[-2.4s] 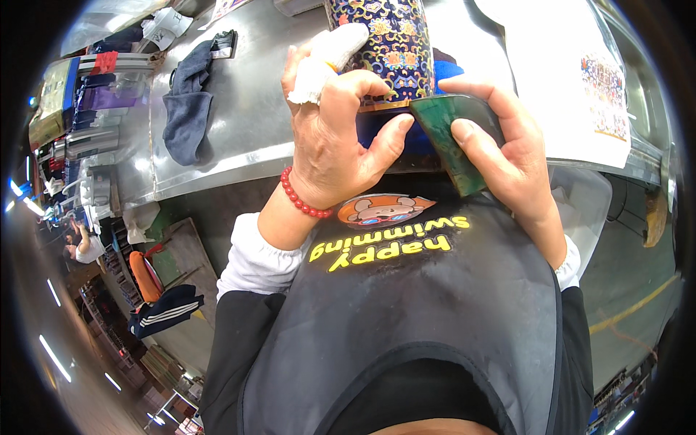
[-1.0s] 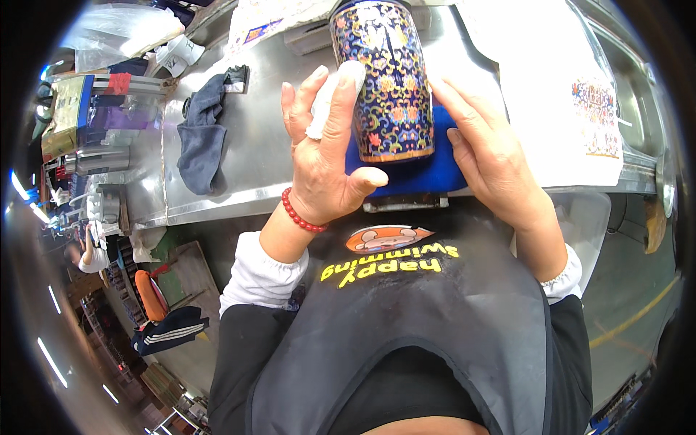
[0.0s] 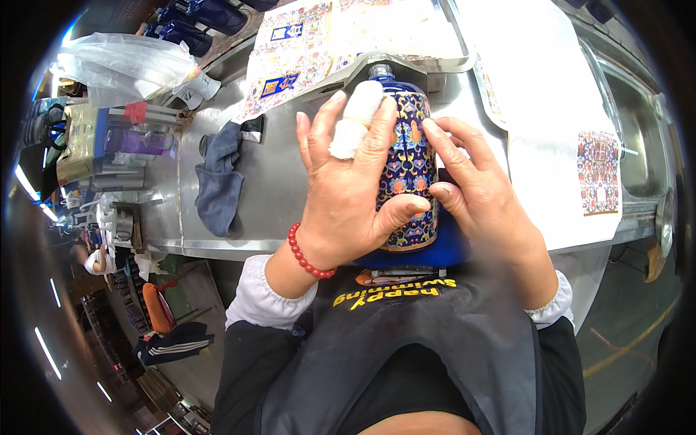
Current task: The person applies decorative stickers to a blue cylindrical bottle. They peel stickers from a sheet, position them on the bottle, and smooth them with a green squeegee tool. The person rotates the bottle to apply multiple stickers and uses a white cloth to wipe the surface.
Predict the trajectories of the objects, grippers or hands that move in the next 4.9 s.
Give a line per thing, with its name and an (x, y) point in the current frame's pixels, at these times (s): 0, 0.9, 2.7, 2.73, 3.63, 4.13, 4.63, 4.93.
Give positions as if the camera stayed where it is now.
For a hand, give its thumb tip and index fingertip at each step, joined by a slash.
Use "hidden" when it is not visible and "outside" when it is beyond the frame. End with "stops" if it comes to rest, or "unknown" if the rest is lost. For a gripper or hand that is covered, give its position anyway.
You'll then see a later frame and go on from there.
blue bottle with floral decal: (403, 163) (401, 158) (397, 158) (398, 159) (382, 152) (382, 152) (390, 156) (389, 156)
green squeegee: hidden (450, 121) (483, 120) (483, 119) (446, 67) (440, 65) stops
left hand: (432, 211)/(383, 101) (418, 190)/(379, 99) (425, 256)/(416, 168) (425, 252)/(413, 166) (356, 119)/(361, 92) (354, 109)/(353, 95) (365, 100)/(360, 96) (361, 100)/(360, 98)
right hand: (430, 186)/(425, 124) (426, 165)/(414, 103) (483, 109)/(484, 81) (481, 108)/(482, 81) (425, 57)/(423, 44) (417, 62)/(413, 45) stops

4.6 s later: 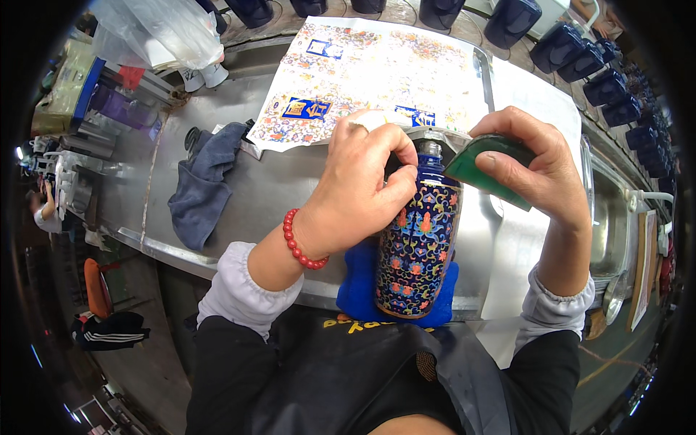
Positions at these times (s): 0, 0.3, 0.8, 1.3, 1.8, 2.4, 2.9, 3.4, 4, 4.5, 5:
green squeegee: (488, 167) (486, 166) (495, 180) (489, 176) (500, 174) (491, 163) (486, 161) (480, 154) (469, 144) (475, 148) (480, 163)
left hand: (409, 172)/(406, 166) (407, 171)/(406, 169) (419, 242)/(412, 184) (402, 191)/(414, 174) (403, 194)/(421, 174) (405, 190)/(413, 177) (409, 192)/(419, 178) (403, 190)/(413, 173) (398, 189)/(407, 168) (397, 198)/(410, 177) (399, 196)/(417, 174)
right hand: (479, 162)/(475, 140) (477, 161)/(474, 138) (496, 172)/(490, 144) (503, 188)/(479, 153) (506, 176)/(484, 139) (489, 153)/(483, 125) (481, 151)/(470, 125) (469, 146)/(461, 120) (437, 146)/(426, 120) (457, 143)/(446, 114) (471, 160)/(460, 128)

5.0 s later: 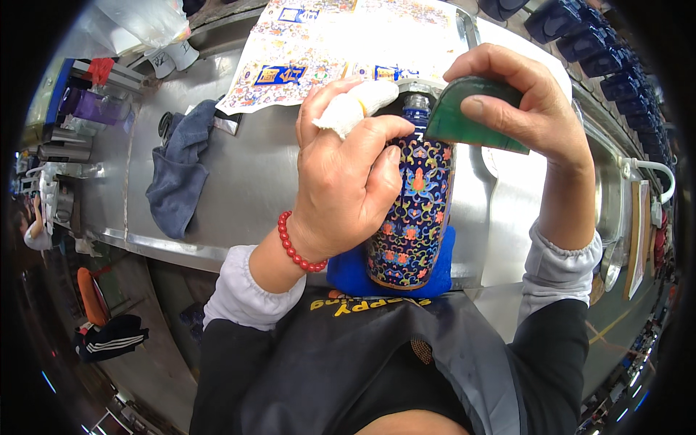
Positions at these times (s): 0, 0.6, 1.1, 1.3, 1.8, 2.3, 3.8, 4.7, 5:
green squeegee: (473, 115) (499, 147) (489, 226) (482, 236) (478, 253) (508, 245) (510, 144) (471, 113) (467, 115)
left hand: (385, 154)/(404, 127) (378, 175)/(400, 153) (367, 210)/(385, 177) (368, 225)/(383, 192) (363, 288)/(382, 251) (340, 209)/(353, 169) (397, 292)/(391, 218) (381, 148)/(396, 127) (382, 148)/(397, 125)
right hand: (464, 110)/(448, 78) (493, 141)/(487, 104) (492, 218)/(490, 187) (483, 231)/(481, 199) (479, 247)/(479, 216) (508, 244)/(503, 207) (516, 127)/(502, 99) (460, 104)/(452, 86) (458, 110)/(448, 89)

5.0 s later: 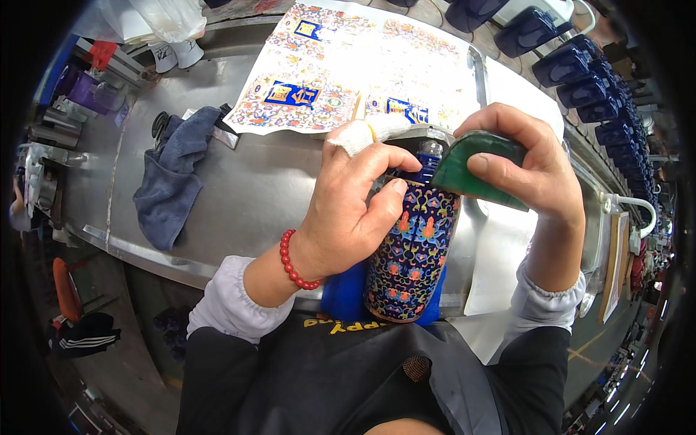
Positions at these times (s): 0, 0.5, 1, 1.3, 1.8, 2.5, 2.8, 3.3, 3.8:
green squeegee: (478, 169) (480, 178) (484, 184) (492, 184) (490, 189) (492, 190) (490, 185) (481, 183) (480, 181)
left hand: (394, 190)/(412, 170) (400, 196)/(428, 182) (387, 202)/(431, 182) (385, 204)/(431, 186) (388, 202)/(431, 184) (386, 199)/(415, 184) (389, 196)/(412, 179) (390, 191)/(413, 171) (400, 187)/(408, 170)
right hand: (472, 164)/(463, 140) (478, 177)/(470, 147) (481, 192)/(479, 161) (488, 195)/(487, 166) (482, 202)/(478, 171) (486, 194)/(482, 167) (486, 182)/(481, 155) (480, 174)/(472, 148) (480, 173)/(474, 145)

